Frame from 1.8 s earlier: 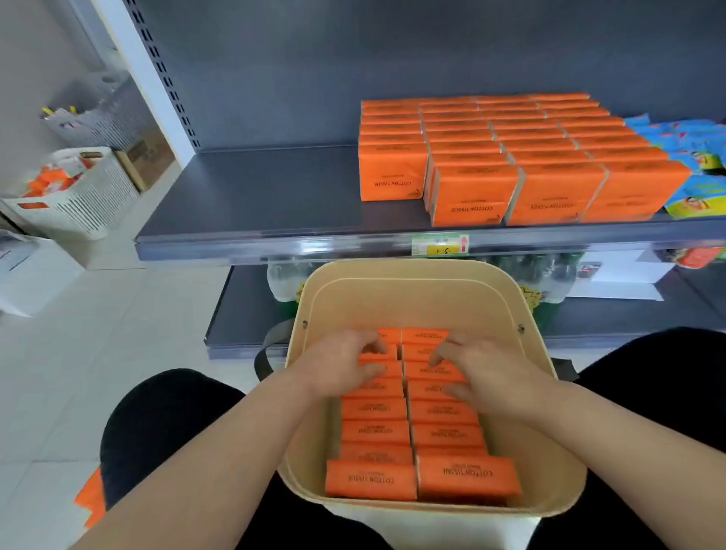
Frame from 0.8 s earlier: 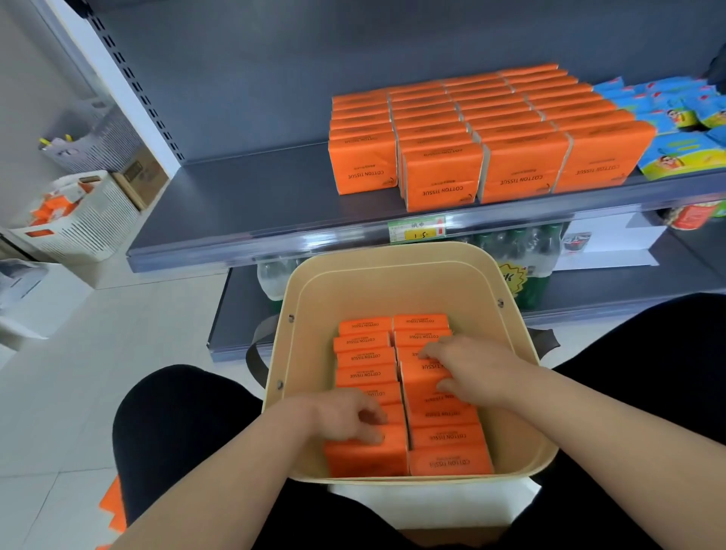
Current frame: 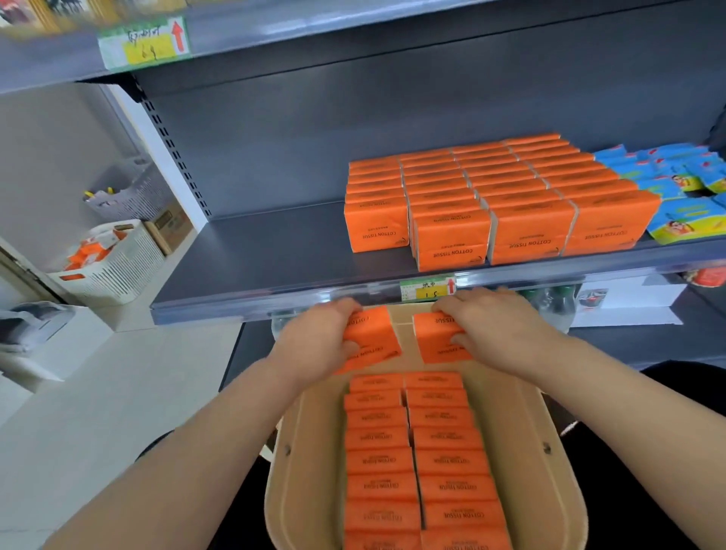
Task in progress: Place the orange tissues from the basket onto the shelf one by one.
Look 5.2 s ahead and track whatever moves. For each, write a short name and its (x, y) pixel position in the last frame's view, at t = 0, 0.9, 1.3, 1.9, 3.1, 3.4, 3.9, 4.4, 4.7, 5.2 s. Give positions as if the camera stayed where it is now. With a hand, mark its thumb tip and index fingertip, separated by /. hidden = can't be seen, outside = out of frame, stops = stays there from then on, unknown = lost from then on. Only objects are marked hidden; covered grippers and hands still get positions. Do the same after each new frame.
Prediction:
orange tissue pack: (366, 338) (385, 234) (374, 218) stops
orange tissue pack: (445, 337) (435, 318) (418, 319) (371, 242) (379, 250) stops
orange tissue pack: hidden hidden hidden hidden (433, 415) (433, 415) (433, 415) (434, 416) (435, 422) (433, 399)
left hand: (358, 340)/(363, 306) (369, 232)/(373, 200) (315, 287)/(327, 263) (296, 289)/(309, 261) (362, 415)/(385, 397) (359, 417)/(377, 403) (358, 413)/(378, 396) (357, 416)/(375, 400) (356, 417)/(375, 401) (352, 415)/(368, 402)
right hand: (445, 331)/(430, 302) (430, 308)/(415, 281) (417, 312)/(401, 282) (371, 239)/(360, 214) (449, 409)/(435, 403) (446, 416)/(437, 416) (449, 405)/(436, 409) (454, 416)/(445, 418) (454, 402)/(442, 406) (441, 402)/(434, 379)

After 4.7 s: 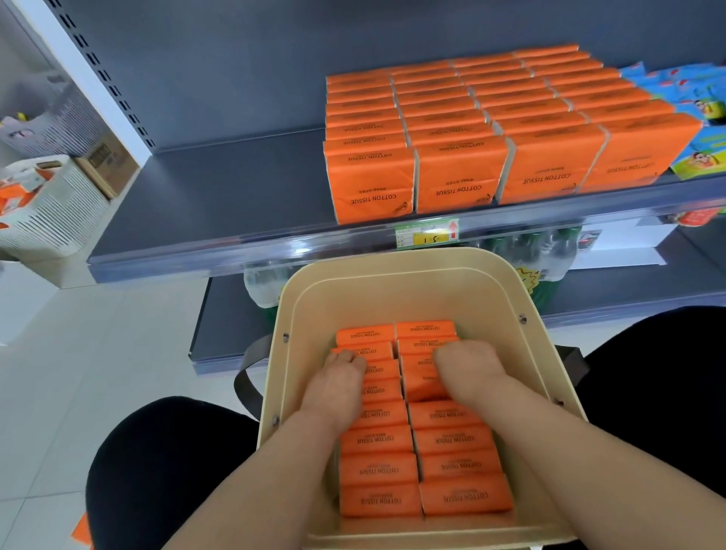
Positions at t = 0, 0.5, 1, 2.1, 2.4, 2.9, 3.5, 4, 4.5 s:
beige plastic basket: (414, 397) (414, 397) (414, 397) (428, 397) (427, 402) (349, 412) (321, 371) stops
orange tissue pack: (374, 370) (374, 370) (376, 370) (375, 353) (357, 356) (297, 355) (305, 304) (267, 284) (243, 165)
orange tissue pack: (431, 374) (429, 352) (431, 365) (446, 329) (452, 331) (391, 336) (358, 315) (343, 285) (357, 108)
left hand: (348, 375)/(367, 357) (343, 372)/(359, 357) (358, 374)/(366, 377) (359, 359)/(359, 340) (330, 350)/(340, 335) (270, 352)/(282, 333) (302, 302)/(302, 285) (272, 273)/(277, 245) (218, 159)/(226, 137)
right hand: (453, 355)/(439, 359) (440, 356)/(431, 332) (449, 359)/(427, 335) (470, 337)/(457, 322) (474, 338)/(467, 326) (408, 344)/(402, 333) (363, 312)/(357, 288) (350, 285)/(335, 251) (365, 105)/(366, 55)

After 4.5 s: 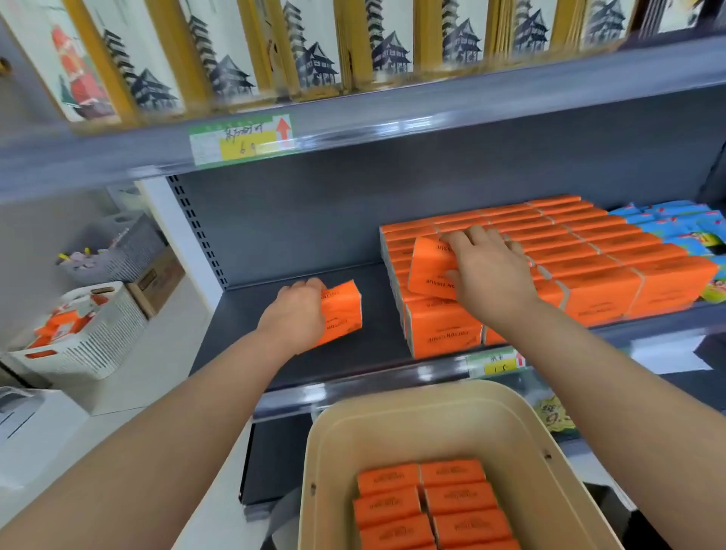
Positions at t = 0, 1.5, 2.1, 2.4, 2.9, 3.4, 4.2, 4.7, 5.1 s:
orange tissue pack: (334, 313) (355, 235) stops
orange tissue pack: (437, 269) (351, 265) (364, 266) (363, 264) (358, 256) stops
orange tissue pack: hidden hidden hidden hidden (473, 527) (473, 527) (469, 527) outside (475, 547)
left hand: (316, 311)/(320, 291) (299, 253)/(307, 227) (336, 254)/(340, 237) (336, 253)/(337, 234) (371, 336)/(371, 312) (409, 539)/(411, 515) (388, 531)/(400, 510) (379, 536)/(390, 516) (379, 530)/(388, 521)
right hand: (449, 271)/(447, 236) (350, 248)/(340, 230) (412, 246)/(398, 243) (415, 250)/(400, 244) (434, 366)/(423, 353) (495, 522)/(472, 509) (485, 508)/(474, 506) (487, 546)/(476, 524) (483, 534)/(457, 498)

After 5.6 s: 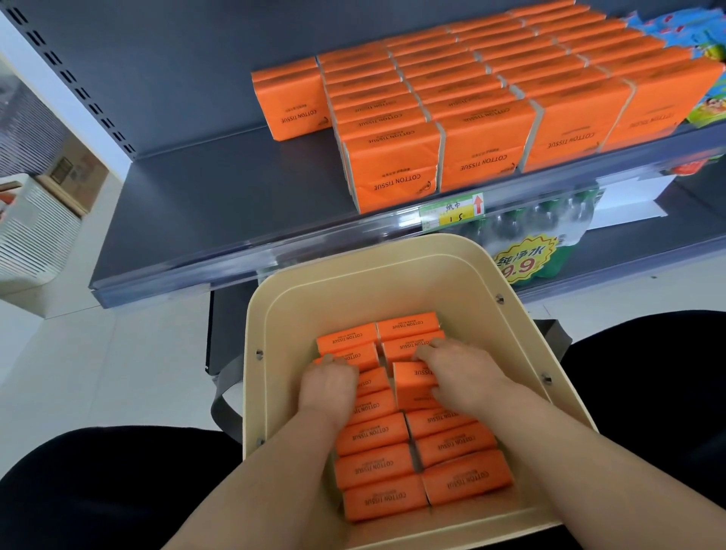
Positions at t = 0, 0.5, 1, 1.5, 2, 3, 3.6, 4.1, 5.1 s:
orange tissue pack: (361, 383) (366, 386) (366, 388) (317, 241) (270, 174) (298, 110) (289, 92) stops
orange tissue pack: (423, 383) (428, 378) (426, 376) (414, 227) (378, 65) (381, 79) (277, 115) (301, 125) (295, 129)
left hand: (341, 371)/(349, 371) (343, 377)/(351, 368) (346, 392)/(350, 365) (300, 245)/(287, 207) (248, 170)/(245, 144) (259, 114)/(262, 82) (215, 123)/(209, 87) (282, 126)/(258, 83) (325, 230)/(325, 204)
right hand: (433, 375)/(411, 350) (441, 373)/(422, 352) (441, 365)/(420, 340) (434, 226)/(416, 173) (405, 54)/(374, 3) (406, 75)/(371, 28) (283, 97)/(255, 74) (341, 87)/(320, 73) (383, 260)/(372, 250)

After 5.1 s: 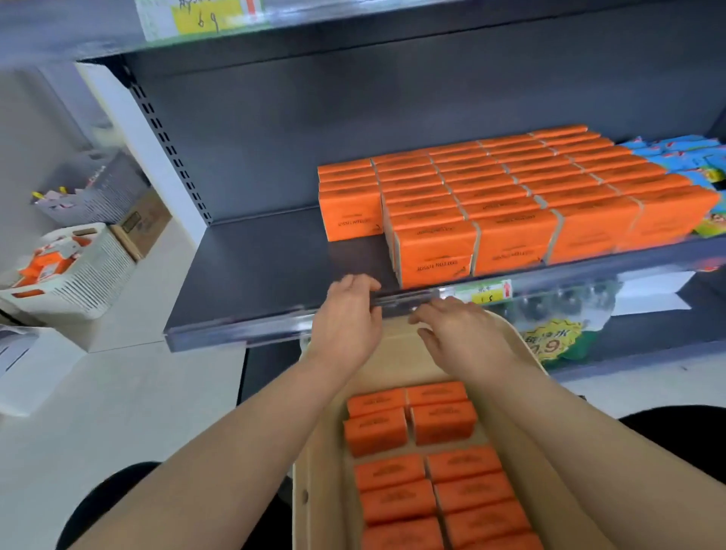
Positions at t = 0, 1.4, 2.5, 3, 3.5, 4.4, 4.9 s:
orange tissue pack: (389, 471) (389, 471) (395, 467) (402, 431) (377, 299) (353, 227) (356, 222)
orange tissue pack: (463, 463) (457, 468) (458, 455) (457, 429) (445, 294) (436, 187) (432, 187)
left hand: (375, 302)/(377, 280) (371, 448)/(383, 432) (383, 461)/(383, 450) (382, 435)/(384, 415) (350, 301)/(359, 267) (327, 227)/(338, 200) (323, 217)/(328, 188)
right hand: (423, 333)/(413, 323) (442, 464)/(439, 438) (474, 454)/(453, 430) (479, 423)/(448, 399) (492, 308)/(450, 275) (467, 180)/(434, 143) (456, 180)/(427, 143)

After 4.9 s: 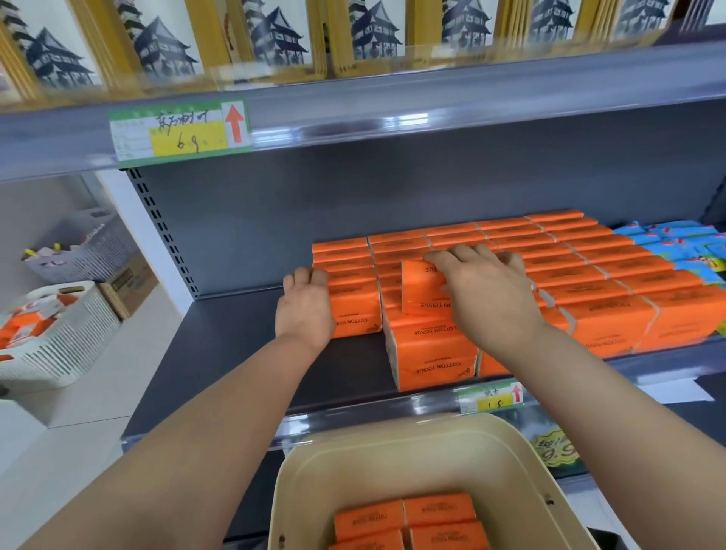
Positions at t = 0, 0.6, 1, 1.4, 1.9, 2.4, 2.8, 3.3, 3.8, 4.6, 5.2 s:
orange tissue pack: (351, 308) (345, 290) stops
orange tissue pack: (432, 288) (339, 323) (348, 326) (354, 325) (351, 334) stops
orange tissue pack: outside outside outside outside outside outside outside outside outside outside (356, 361)
orange tissue pack: outside outside outside outside outside outside outside outside outside outside (462, 492)
left hand: (315, 306)/(321, 274) (277, 325)/(280, 294) (338, 339)/(310, 291) (338, 328)/(316, 301) (335, 344)/(334, 305) outside outside outside outside outside/(370, 507) (320, 355)/(332, 324)
right hand: (458, 281)/(427, 242) (352, 312)/(326, 293) (369, 307)/(371, 277) (380, 314)/(388, 286) (396, 369)/(387, 353) outside/(449, 549) outside outside outside outside/(477, 508) (485, 464)/(452, 415)

